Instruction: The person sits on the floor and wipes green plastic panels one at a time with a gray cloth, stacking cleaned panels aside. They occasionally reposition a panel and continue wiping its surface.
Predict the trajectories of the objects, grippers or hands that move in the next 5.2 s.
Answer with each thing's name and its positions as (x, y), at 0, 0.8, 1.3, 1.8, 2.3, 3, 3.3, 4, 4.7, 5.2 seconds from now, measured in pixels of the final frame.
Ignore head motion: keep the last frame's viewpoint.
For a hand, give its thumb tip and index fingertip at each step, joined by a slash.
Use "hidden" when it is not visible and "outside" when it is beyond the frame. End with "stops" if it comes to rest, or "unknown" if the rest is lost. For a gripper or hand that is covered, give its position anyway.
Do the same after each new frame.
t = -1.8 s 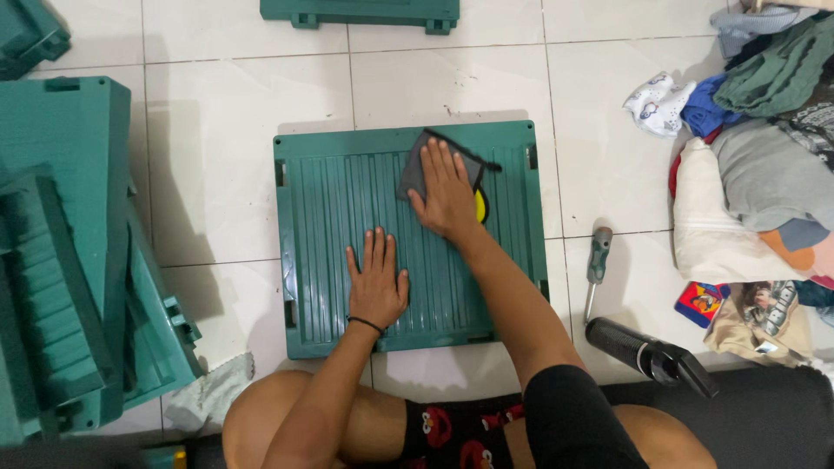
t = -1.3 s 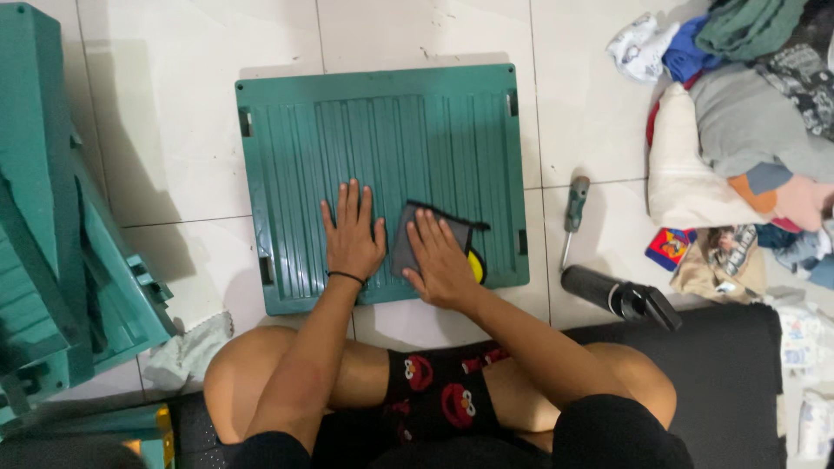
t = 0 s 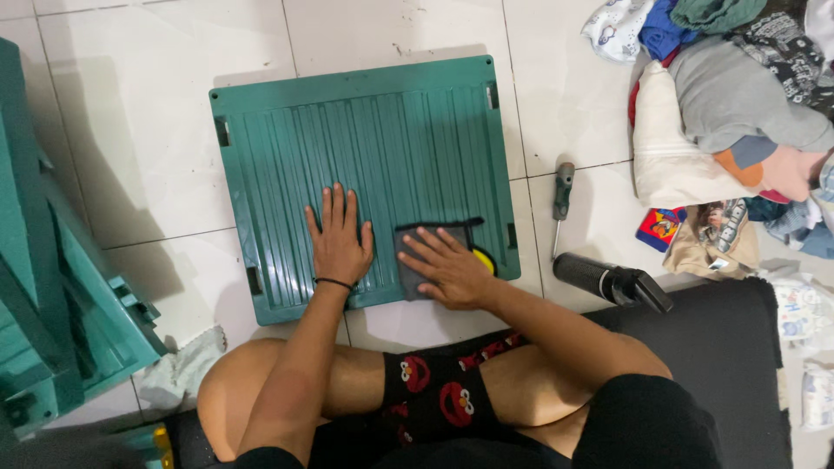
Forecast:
gray and yellow cleaning cloth: (440, 261) (445, 189) (445, 188) (433, 126) (439, 143) (428, 115) (446, 181) (460, 244) (480, 285) (480, 229)
right hand: (418, 290)/(402, 253) (414, 217)/(410, 170) (416, 215)/(411, 171) (401, 147)/(416, 96) (407, 159)/(424, 113) (396, 133)/(410, 83) (419, 203)/(425, 157) (430, 264)/(439, 221) (443, 314)/(460, 264) (441, 243)/(451, 201)

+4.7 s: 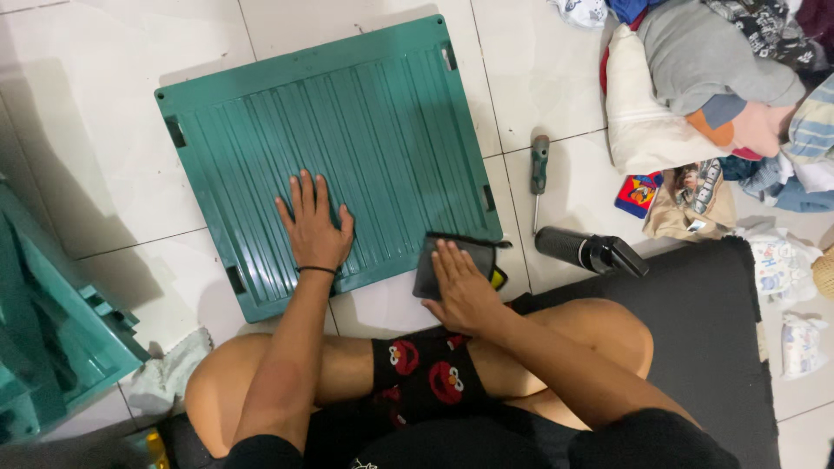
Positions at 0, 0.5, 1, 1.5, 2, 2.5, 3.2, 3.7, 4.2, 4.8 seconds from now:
gray and yellow cleaning cloth: (457, 268) (454, 213) (426, 126) (457, 223) (416, 94) (454, 207) (455, 197) (428, 89) (424, 101) (362, 91)
right hand: (423, 300)/(436, 249) (416, 230)/(422, 186) (394, 141)/(395, 99) (427, 250)/(430, 200) (386, 109)/(389, 64) (415, 232)/(435, 182) (427, 209)/(439, 163) (397, 106)/(406, 55) (381, 118)/(386, 71) (322, 109)/(315, 63)

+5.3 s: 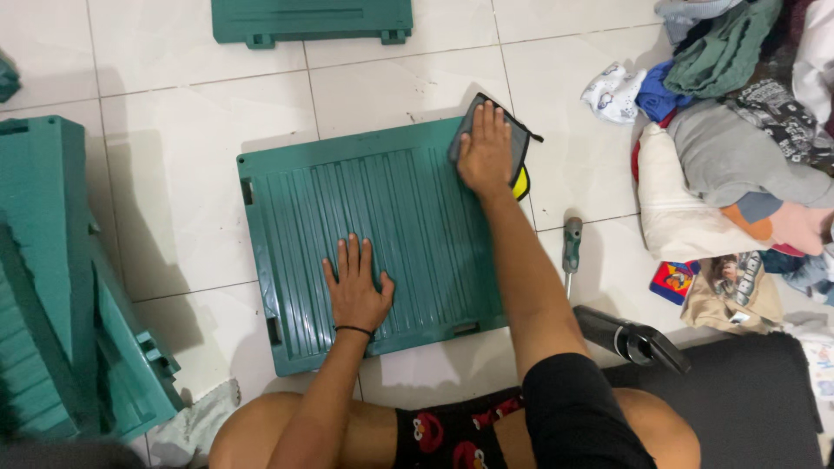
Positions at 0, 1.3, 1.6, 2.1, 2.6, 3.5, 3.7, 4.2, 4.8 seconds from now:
gray and yellow cleaning cloth: (493, 141) (517, 282) (501, 203) (504, 251) (512, 319) (474, 194) (493, 269) (493, 272) (480, 206)
left hand: (382, 275)/(363, 239) (382, 276)/(364, 241) (382, 278)/(364, 243) (380, 275)/(362, 241) (409, 269)/(386, 236) (440, 283)/(422, 247) stops
right hand: (466, 135)/(481, 104) (497, 296)/(506, 265) (479, 215)/(488, 183) (486, 268)/(484, 238) (487, 319)/(484, 306) (455, 172)/(455, 173) (475, 259)/(474, 257) (475, 257)/(473, 252) (464, 192)/(463, 191)

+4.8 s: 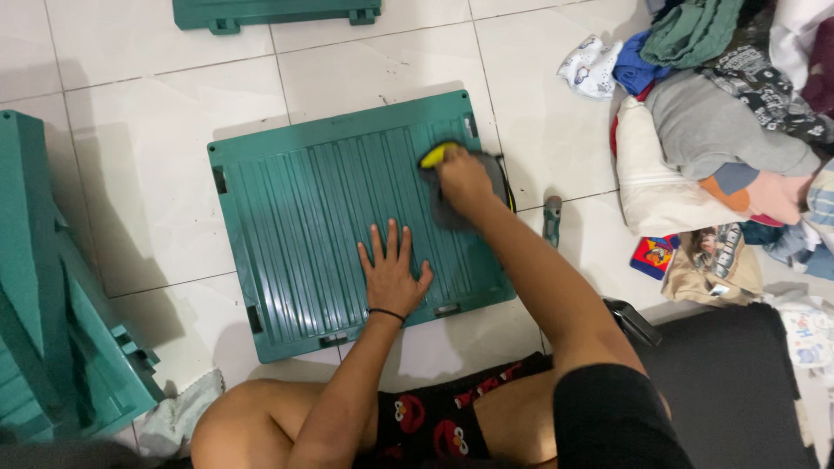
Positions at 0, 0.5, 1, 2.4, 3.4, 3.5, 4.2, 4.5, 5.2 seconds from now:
gray and yellow cleaning cloth: (460, 185) (487, 282) (455, 154) (464, 240) (449, 173) (461, 212) (462, 227) (442, 153) (482, 285)
right hand: (443, 171)/(443, 171) (469, 268)/(464, 265) (432, 142)/(436, 137) (451, 237)/(440, 224) (428, 162)/(426, 160) (444, 207)/(435, 200) (433, 217)/(427, 211) (410, 138)/(408, 132) (459, 311)/(459, 270)

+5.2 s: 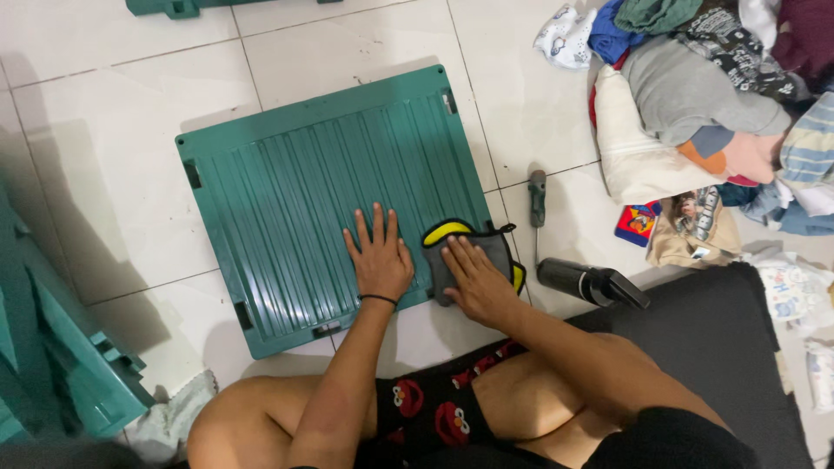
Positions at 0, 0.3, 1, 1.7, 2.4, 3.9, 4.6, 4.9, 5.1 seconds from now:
gray and yellow cleaning cloth: (469, 262) (443, 183) (467, 250) (433, 105) (456, 117) (437, 83) (241, 137) (327, 109) (247, 142)
left hand: (400, 243)/(390, 211) (400, 247)/(389, 213) (401, 244)/(392, 210) (401, 248)/(390, 213) (402, 246)/(391, 210) (404, 246)/(394, 212) (413, 240)/(400, 207) (427, 251)/(409, 217) (414, 242)/(401, 210)
right hand: (448, 289)/(445, 248) (412, 207)/(421, 161) (443, 283)/(449, 235) (406, 118)/(420, 75) (436, 137)/(451, 102) (413, 87)/(424, 58) (226, 155)/(211, 128) (299, 122)/(296, 91) (225, 162)/(210, 132)

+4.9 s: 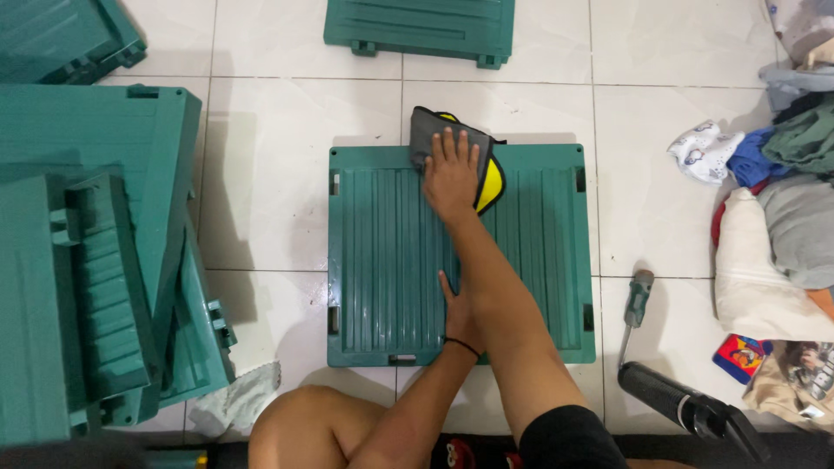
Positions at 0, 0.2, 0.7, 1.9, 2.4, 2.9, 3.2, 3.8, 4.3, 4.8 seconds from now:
gray and yellow cleaning cloth: (455, 155) (377, 165) (452, 159) (541, 325) (589, 313) (522, 313) (548, 311) (525, 312) (538, 313) (521, 309)
left hand: (507, 310)/(497, 273) (497, 298)/(494, 264) (502, 304)/(491, 266) (492, 283)/(497, 247) (383, 349)/(363, 269) (372, 336)/(368, 279) (370, 335)/(366, 280) (365, 334)/(362, 281) stops
right hand: (426, 159)/(434, 133) (353, 176)/(350, 149) (429, 161)/(431, 136) (515, 340)/(528, 316) (599, 328)/(607, 319) (522, 333)/(520, 325) (542, 339)/(544, 326) (520, 337)/(526, 325) (539, 335)/(543, 323) (509, 334)/(512, 323)

